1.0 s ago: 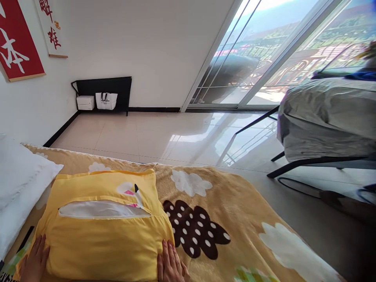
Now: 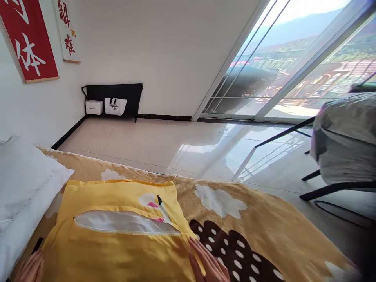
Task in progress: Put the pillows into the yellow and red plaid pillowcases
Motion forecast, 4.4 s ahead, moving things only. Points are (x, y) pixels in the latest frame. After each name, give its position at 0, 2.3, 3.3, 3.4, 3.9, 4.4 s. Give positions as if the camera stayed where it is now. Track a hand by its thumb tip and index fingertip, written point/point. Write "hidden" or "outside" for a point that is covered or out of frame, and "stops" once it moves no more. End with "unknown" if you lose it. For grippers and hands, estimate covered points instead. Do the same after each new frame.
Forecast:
pillow in yellow pillowcase: hidden (121, 234) (119, 235) (124, 232) (122, 227) (123, 221)

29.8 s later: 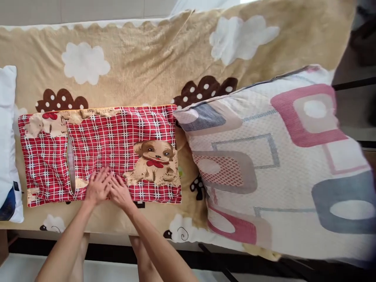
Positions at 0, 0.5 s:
left hand: (108, 183)/(111, 171) (80, 167)/(70, 163)
right hand: (108, 190)/(104, 180) (162, 179)/(172, 168)

